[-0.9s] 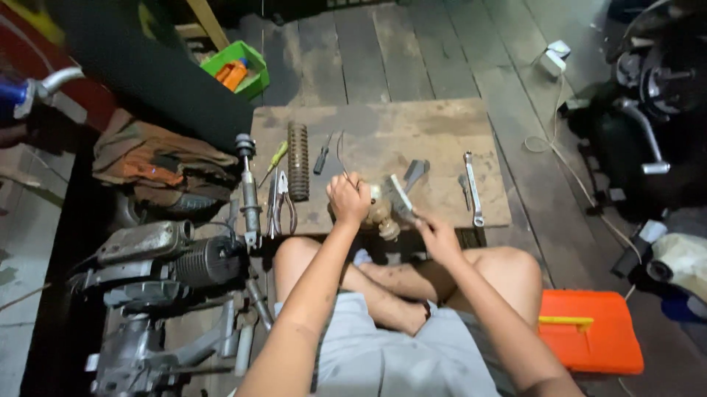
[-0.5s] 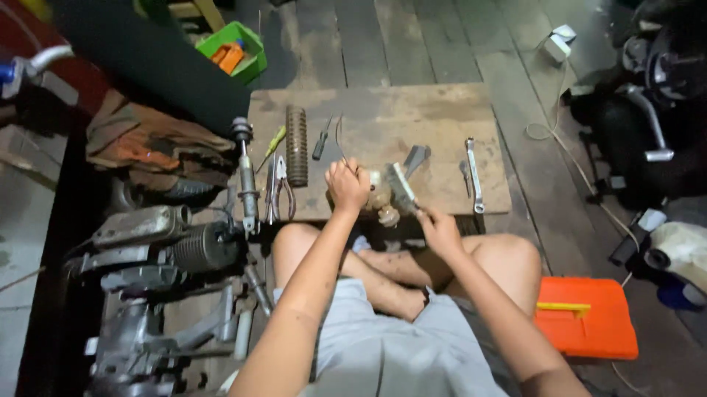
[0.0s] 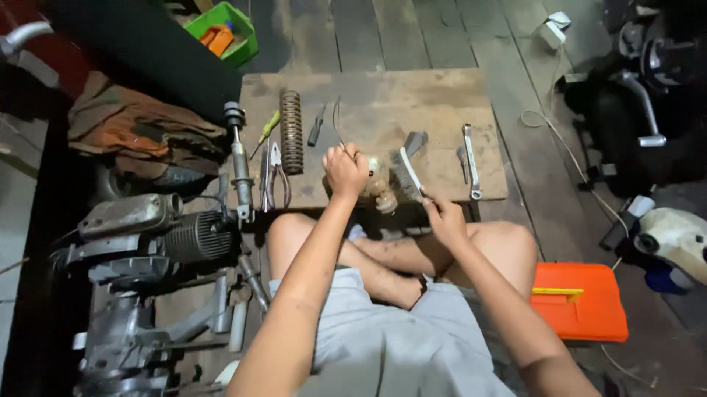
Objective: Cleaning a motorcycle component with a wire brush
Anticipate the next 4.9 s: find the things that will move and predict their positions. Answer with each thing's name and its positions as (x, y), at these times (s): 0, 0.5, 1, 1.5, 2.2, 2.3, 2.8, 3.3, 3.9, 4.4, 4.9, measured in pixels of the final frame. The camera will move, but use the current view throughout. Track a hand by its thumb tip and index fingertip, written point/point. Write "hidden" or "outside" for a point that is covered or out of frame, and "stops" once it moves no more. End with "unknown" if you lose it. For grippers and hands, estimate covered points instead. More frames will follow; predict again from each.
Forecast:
left hand: (362, 156)/(357, 157) (365, 156)/(360, 159) (366, 155)/(360, 156) (368, 151)/(363, 152) (367, 153)/(363, 154) (367, 152)/(363, 153) (366, 152)/(361, 152) (369, 149)/(364, 150) (377, 153)/(370, 154) stops
right hand: (423, 203)/(424, 199) (417, 204)/(418, 198) (424, 200)/(423, 192) (419, 200)/(416, 196) (426, 199)/(426, 195) (421, 201)/(418, 195) (424, 195)/(420, 187) (421, 198)/(417, 194) (424, 193)/(420, 188) (431, 191)/(426, 182) (424, 197)/(420, 186)

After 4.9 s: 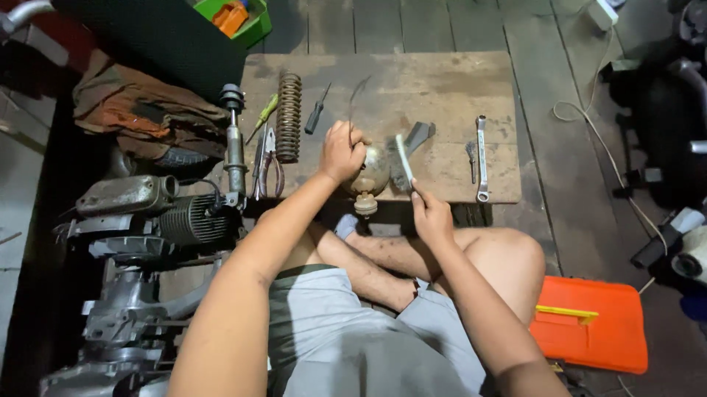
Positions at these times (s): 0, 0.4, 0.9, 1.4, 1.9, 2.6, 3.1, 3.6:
right hand: (415, 197)/(412, 184) (414, 197)/(412, 187) (417, 194)/(413, 185) (412, 195)/(410, 185) (414, 194)/(411, 187) (419, 189)/(417, 174) (414, 190)/(412, 183) (404, 187)/(411, 168)

